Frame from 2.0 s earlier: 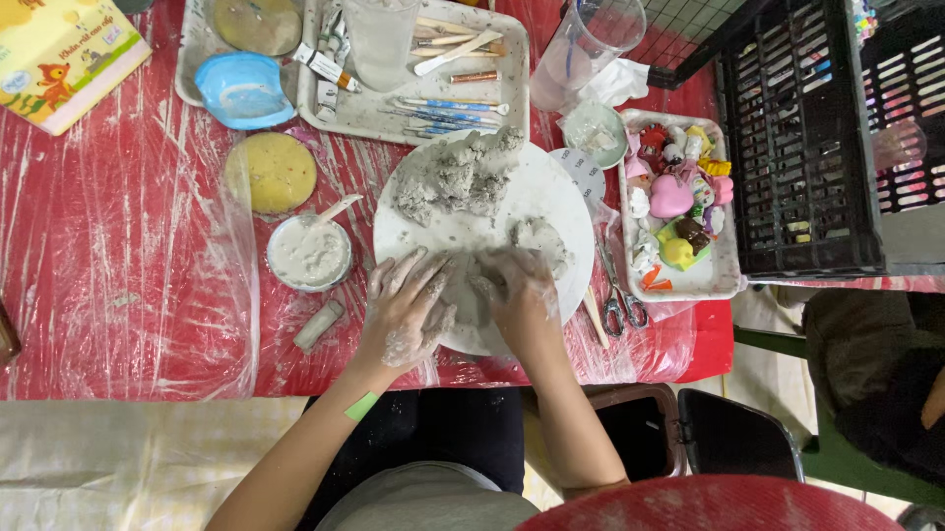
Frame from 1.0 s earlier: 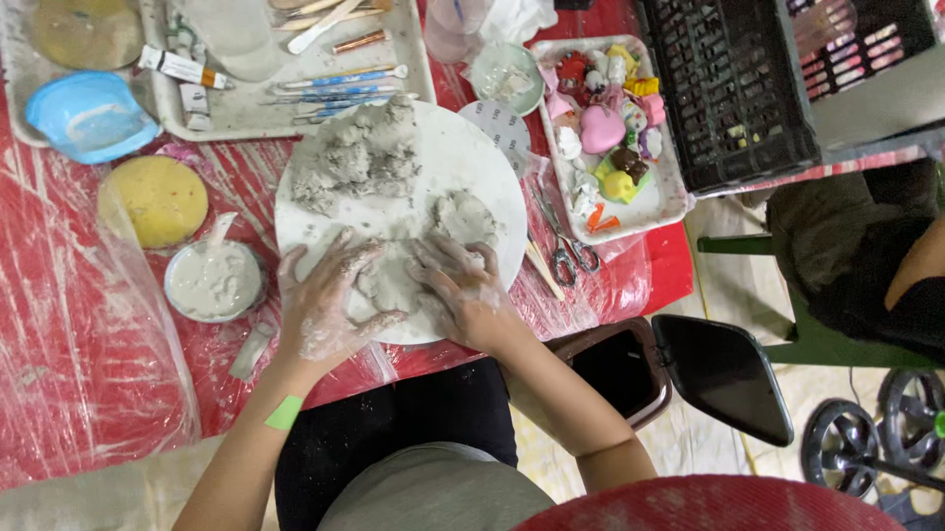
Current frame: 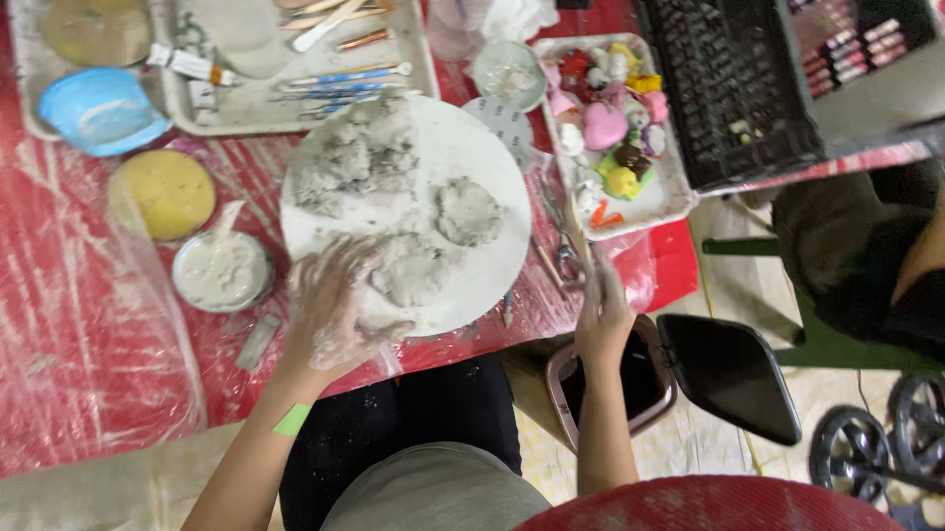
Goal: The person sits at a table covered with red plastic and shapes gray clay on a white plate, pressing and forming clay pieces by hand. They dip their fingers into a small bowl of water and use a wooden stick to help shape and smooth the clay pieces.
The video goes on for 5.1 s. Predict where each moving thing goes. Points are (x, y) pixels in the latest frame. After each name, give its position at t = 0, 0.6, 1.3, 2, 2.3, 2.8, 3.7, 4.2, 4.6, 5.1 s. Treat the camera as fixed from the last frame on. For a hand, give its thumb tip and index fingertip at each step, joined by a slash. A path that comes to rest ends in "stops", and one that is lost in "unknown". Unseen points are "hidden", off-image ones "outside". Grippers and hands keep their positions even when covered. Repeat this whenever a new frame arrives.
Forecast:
flat wooden modeling knife: (580, 248) (464, 310) (509, 272) (552, 237) (546, 253) stops
larger flat gray clay slab: (409, 270) (415, 270) (425, 260) (384, 257) (384, 255) (378, 256) (406, 256) stops
left hand: (412, 329)/(379, 250) (423, 344)/(398, 225) (431, 316)/(405, 229) (368, 254)/(345, 229) (378, 290)/(353, 234) (384, 303)/(349, 259) (385, 260)/(370, 219) (427, 258)/(449, 213) (416, 204)/(436, 185) (425, 214)/(439, 175)
right hand: (585, 275)/(584, 259) (509, 326)/(488, 312) (454, 292)/(461, 289) (573, 260)/(577, 253) (545, 273)/(557, 265) (380, 252)/(368, 205) (466, 186)/(459, 172) (511, 210)/(510, 193) (487, 214)/(503, 212) (524, 227)/(519, 210)

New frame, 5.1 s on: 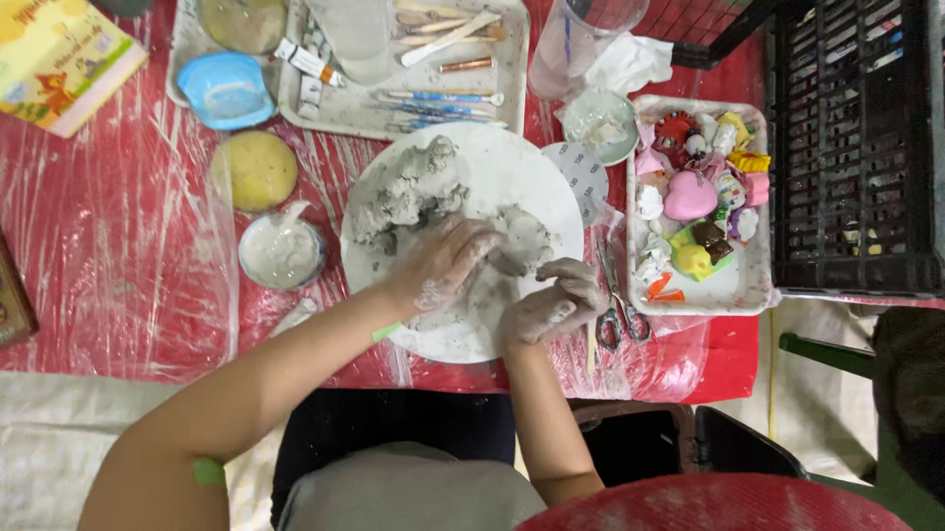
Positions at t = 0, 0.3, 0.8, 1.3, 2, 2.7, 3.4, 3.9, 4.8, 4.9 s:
larger flat gray clay slab: (461, 295) (461, 295) (461, 295) (461, 295) (461, 295) (459, 284) (457, 274) (428, 275) (427, 288) (424, 290)
left hand: (481, 252)/(504, 220) (492, 268)/(518, 208) (500, 239)/(532, 220) (502, 246)/(556, 209) (471, 248)/(496, 227) (493, 266)/(511, 234) (455, 307)/(441, 239) (431, 329)/(395, 230) (435, 327)/(408, 256) (430, 327)/(411, 258)
right hand: (572, 302)/(573, 279) (563, 289)/(567, 273) (566, 269)/(570, 253) (552, 290)/(555, 272) (573, 279)/(572, 264) (565, 294)/(568, 282) (514, 259)/(520, 254) (416, 264)/(440, 228) (449, 295)/(444, 255) (442, 297)/(445, 253)

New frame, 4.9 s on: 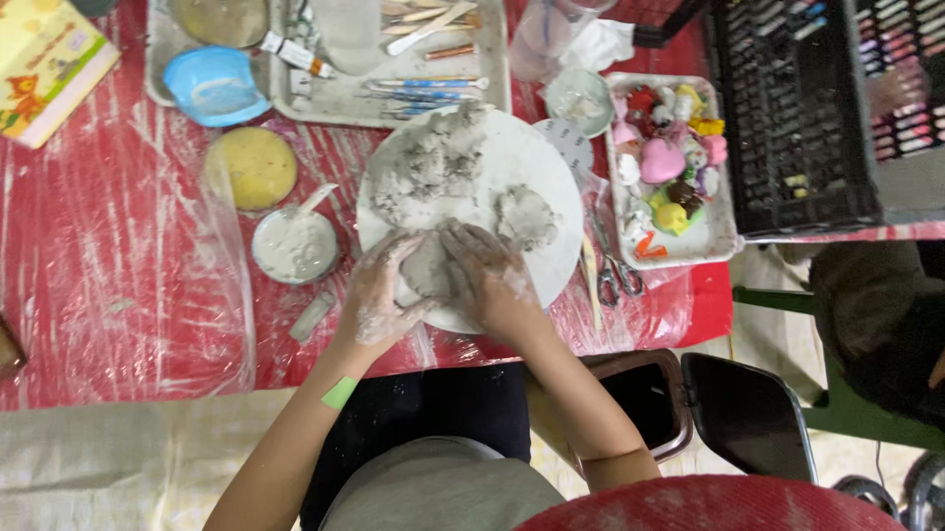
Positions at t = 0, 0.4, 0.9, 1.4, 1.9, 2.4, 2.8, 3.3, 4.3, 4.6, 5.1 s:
wood-handled wire loop tool: hidden hidden hidden hidden (459, 267) (482, 239) (478, 262) (455, 253) (510, 132) (495, 134) (531, 136)
larger flat gray clay slab: (433, 267) (443, 267) (445, 263) (446, 256) (443, 257) (446, 257) (440, 257) (438, 256) stops
left hand: (441, 303)/(418, 237) (434, 311)/(422, 242) (433, 309)/(421, 248) (466, 300)/(414, 211) (460, 301)/(420, 216) (470, 296)/(423, 218) (465, 298)/(425, 219) (466, 298)/(425, 216) (429, 192)/(433, 175) (433, 150)/(430, 116) (505, 173)/(477, 76)
right hand: (448, 273)/(447, 230) (578, 272)/(589, 260) (582, 273)/(592, 262) (499, 281)/(472, 263) (488, 296)/(467, 264) (504, 259)/(484, 237) (517, 289)/(488, 261) (491, 275)/(451, 238) (518, 146)/(516, 130) (505, 174)/(496, 141) (542, 149)/(532, 123)

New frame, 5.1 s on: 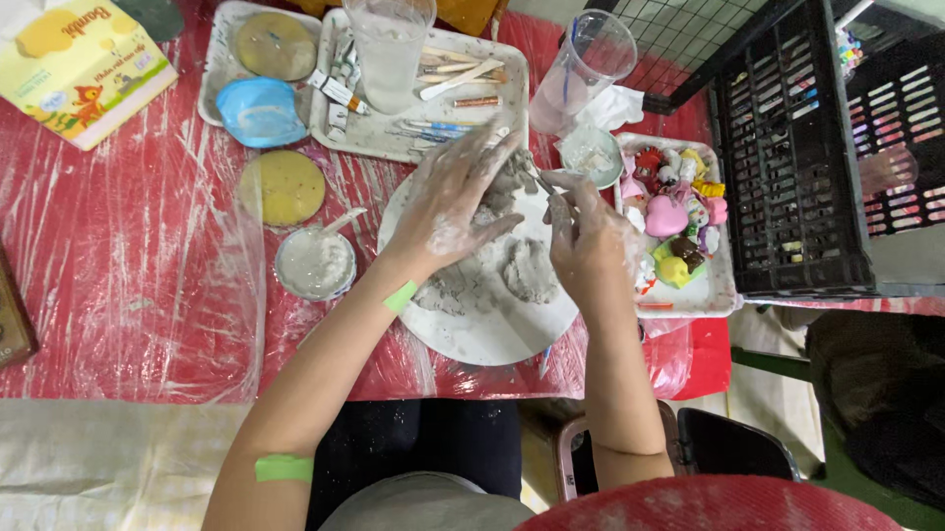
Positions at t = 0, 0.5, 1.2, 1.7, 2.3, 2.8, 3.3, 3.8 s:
wood-handled wire loop tool: (546, 187) (532, 185) (494, 251) (470, 292) (503, 273) (496, 299) (517, 324) (510, 280)
larger flat gray clay slab: (456, 282) (456, 282) (456, 282) (449, 290) (464, 295) (460, 300) (474, 307) (458, 287)
left hand: (519, 219)/(503, 131) (513, 192)/(520, 151) (473, 196)/(476, 138) (454, 333)/(436, 258) (470, 338)/(456, 280) (471, 339)/(450, 262) (469, 332)/(489, 290) (428, 248)/(428, 219)
right hand: (555, 200)/(548, 176) (530, 200)/(532, 186) (506, 272)/(501, 260) (493, 329)/(465, 301) (510, 282)/(496, 267) (520, 329)/(502, 304) (518, 336)/(515, 321) (512, 293)/(499, 268)

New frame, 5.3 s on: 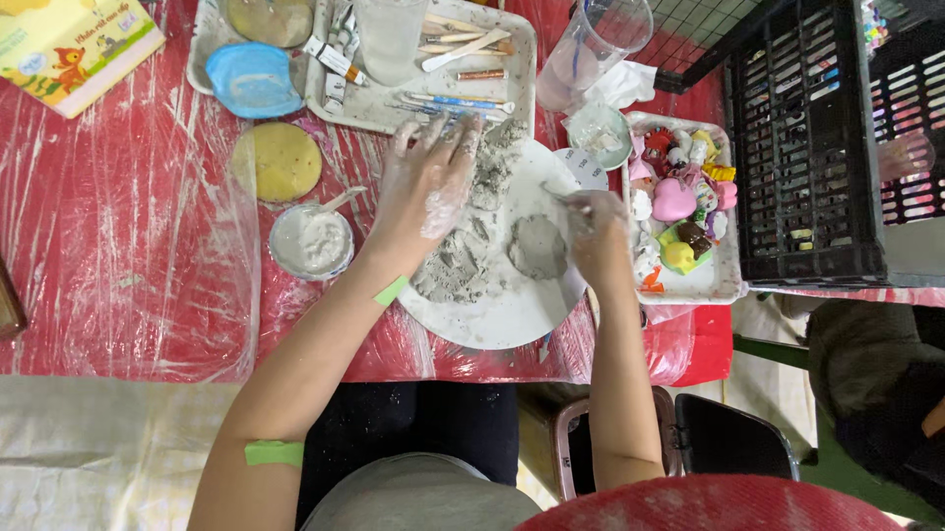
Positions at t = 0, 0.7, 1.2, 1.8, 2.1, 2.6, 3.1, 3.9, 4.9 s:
flat wooden modeling knife: (592, 307) (592, 307) (592, 307) (592, 307) (592, 307) (592, 307) (592, 307) (629, 310) (518, 299)
larger flat gray clay slab: (453, 265) (453, 265) (453, 265) (453, 265) (453, 265) (455, 269) (451, 270) (471, 284) (462, 280)
left hand: (463, 169)/(472, 120) (442, 273)/(444, 253) (458, 158)/(449, 124) (479, 191)/(449, 120) (484, 191)/(455, 121) (448, 312)/(442, 251) (444, 315)/(430, 239) (458, 341)/(445, 257) (460, 328)/(445, 245)
right hand: (573, 207)/(570, 195) (532, 215)/(531, 197) (506, 161)/(512, 122) (447, 119)/(448, 106) (467, 133)/(479, 109) (472, 283)/(480, 239) (473, 259)/(474, 230) (627, 326)/(639, 329) (537, 318)/(522, 297)

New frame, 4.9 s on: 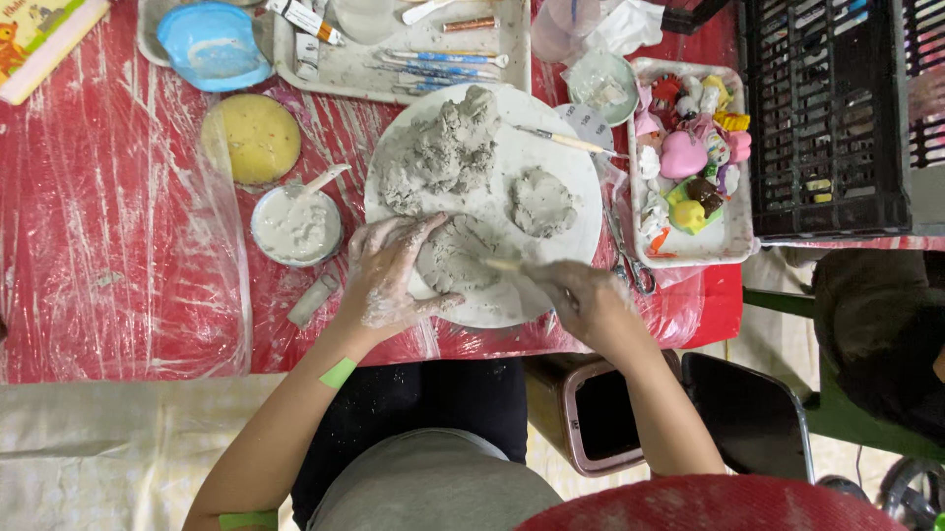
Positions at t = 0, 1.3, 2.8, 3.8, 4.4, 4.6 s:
flat wooden modeling knife: (520, 270) (529, 286) (523, 269) (457, 241) (477, 273) (483, 283)
larger flat gray clay slab: (459, 255) (459, 256) (477, 263) (390, 234) (540, 277) (565, 265)
left hand: (461, 302)/(439, 216) (459, 312)/(440, 217) (481, 316)/(456, 228) (390, 251)/(397, 236) (494, 321)/(493, 237) (457, 290)/(481, 266)
right hand: (541, 288)/(524, 267) (552, 308)/(536, 289) (519, 273)/(526, 263) (470, 289)/(475, 246) (595, 279)/(560, 247) (608, 277)/(587, 245)

